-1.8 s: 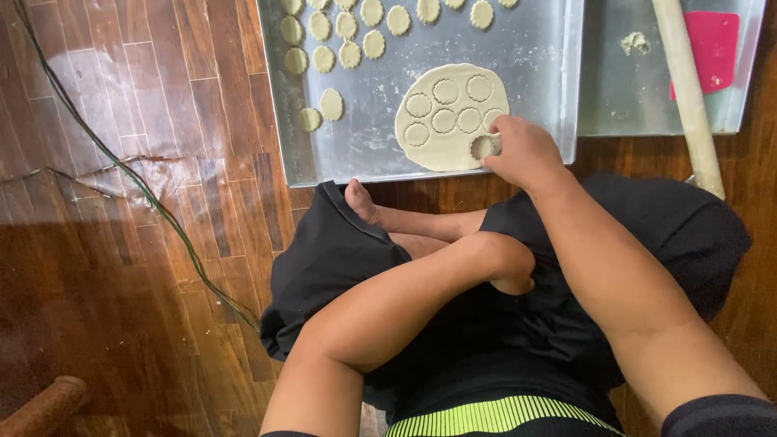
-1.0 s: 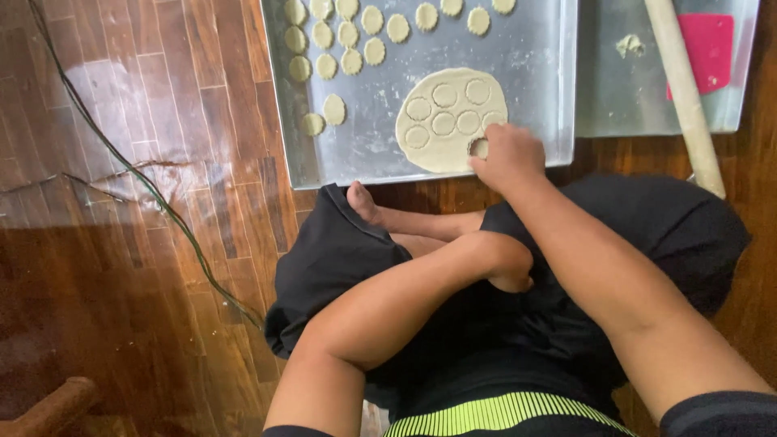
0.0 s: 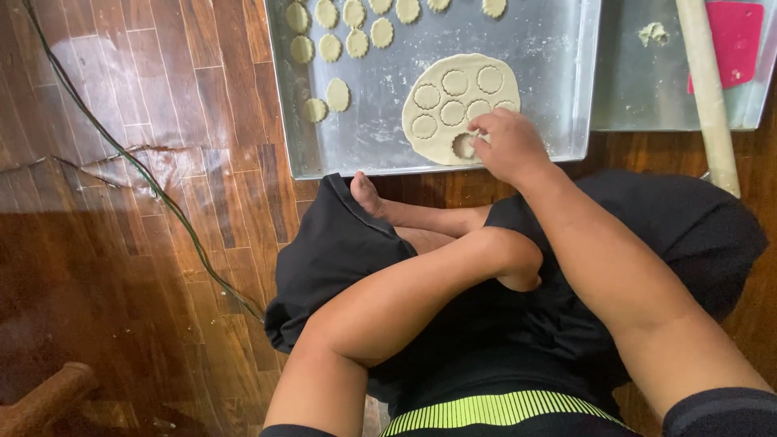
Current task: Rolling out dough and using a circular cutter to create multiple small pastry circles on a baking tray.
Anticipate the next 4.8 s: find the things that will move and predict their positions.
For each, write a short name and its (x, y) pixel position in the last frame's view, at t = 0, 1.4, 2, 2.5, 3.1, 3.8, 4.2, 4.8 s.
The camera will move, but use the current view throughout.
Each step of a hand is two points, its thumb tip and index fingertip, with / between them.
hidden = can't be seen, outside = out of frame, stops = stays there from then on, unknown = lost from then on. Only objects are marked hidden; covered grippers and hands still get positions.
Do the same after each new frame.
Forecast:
small fluted metal cutter: (466, 146) (460, 153) (458, 152) (458, 150) (433, 150) stops
right hand: (474, 142)/(470, 131) (470, 155)/(466, 149) (473, 154)/(470, 144) (472, 156)/(466, 136) (440, 159)/(436, 138) (447, 149)/(437, 134) (446, 159)/(433, 138) (437, 158)/(433, 142)

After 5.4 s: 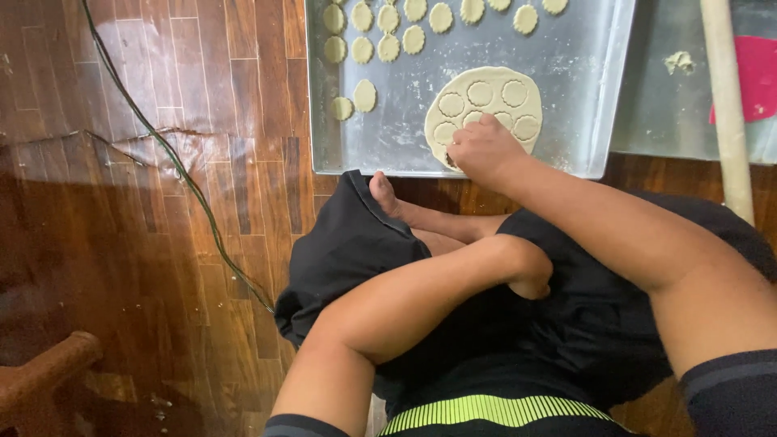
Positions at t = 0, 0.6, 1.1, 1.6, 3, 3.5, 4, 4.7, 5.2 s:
small fluted metal cutter: (454, 158) hidden hidden (684, 87) (678, 118) stops
round rolled dough sheet: (483, 119) (483, 119) (483, 119) (483, 119) (488, 131) (490, 130) (490, 133) (483, 134) (489, 129)
left hand: (555, 284)/(527, 275) (553, 292)/(528, 282) (552, 291)/(525, 282) (555, 286)/(530, 276) (437, 126)/(434, 119) (438, 126)/(435, 121) (462, 91)/(466, 72) (478, 83)/(477, 71) (480, 76)/(478, 69)
right hand: (456, 150)/(466, 156) (453, 149)/(462, 154) (459, 139)/(457, 144) (682, 100)/(696, 72) (493, 84)/(495, 84) (495, 77)/(493, 71) (495, 76)/(487, 66) (501, 92)/(508, 89) (529, 77)/(520, 48)

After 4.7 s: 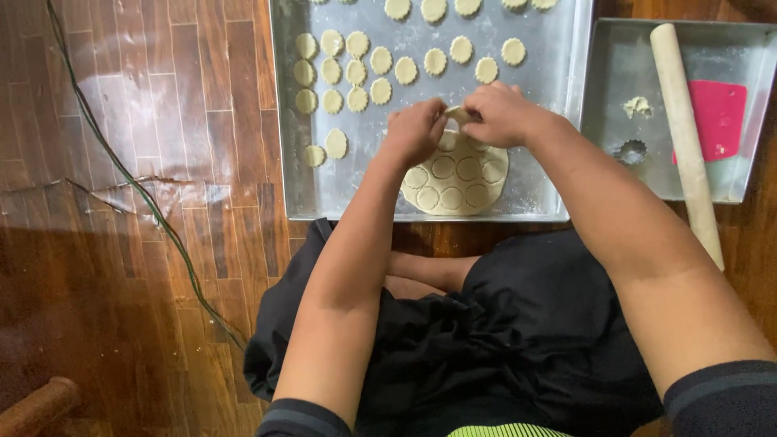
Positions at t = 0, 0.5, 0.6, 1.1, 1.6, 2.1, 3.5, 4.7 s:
small fluted metal cutter: (631, 152) (631, 152) (630, 148) (622, 133) (452, 136) (449, 136) (447, 127) (446, 141)
left hand: (444, 119)/(444, 108) (445, 113)/(444, 106) (441, 112)/(441, 102) (505, 252)/(491, 242) (535, 326)/(530, 320) (537, 326)/(530, 320) (534, 323)/(521, 317) (535, 328)/(523, 322)
right hand: (468, 127)/(475, 124) (491, 114)/(481, 87) (533, 107)/(522, 82) (618, 143)/(628, 116) (461, 149)/(452, 117) (460, 148)/(446, 111) (455, 136)/(454, 120) (454, 146)/(454, 133)

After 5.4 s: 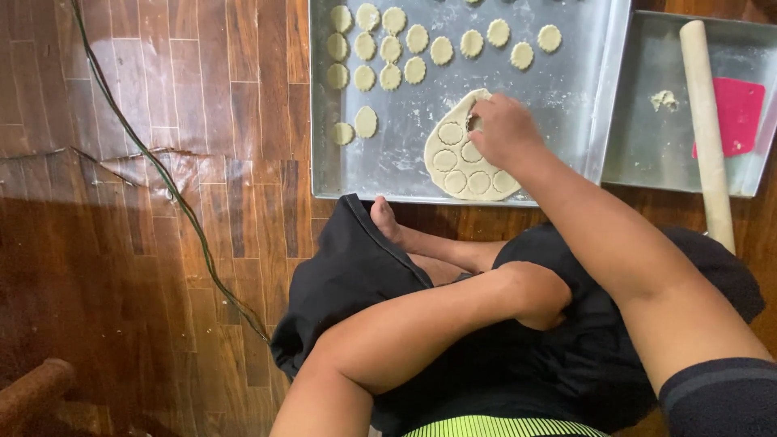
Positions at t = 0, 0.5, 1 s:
right hand: (473, 133)/(476, 116) (469, 134)/(474, 116) (495, 114)/(497, 95)

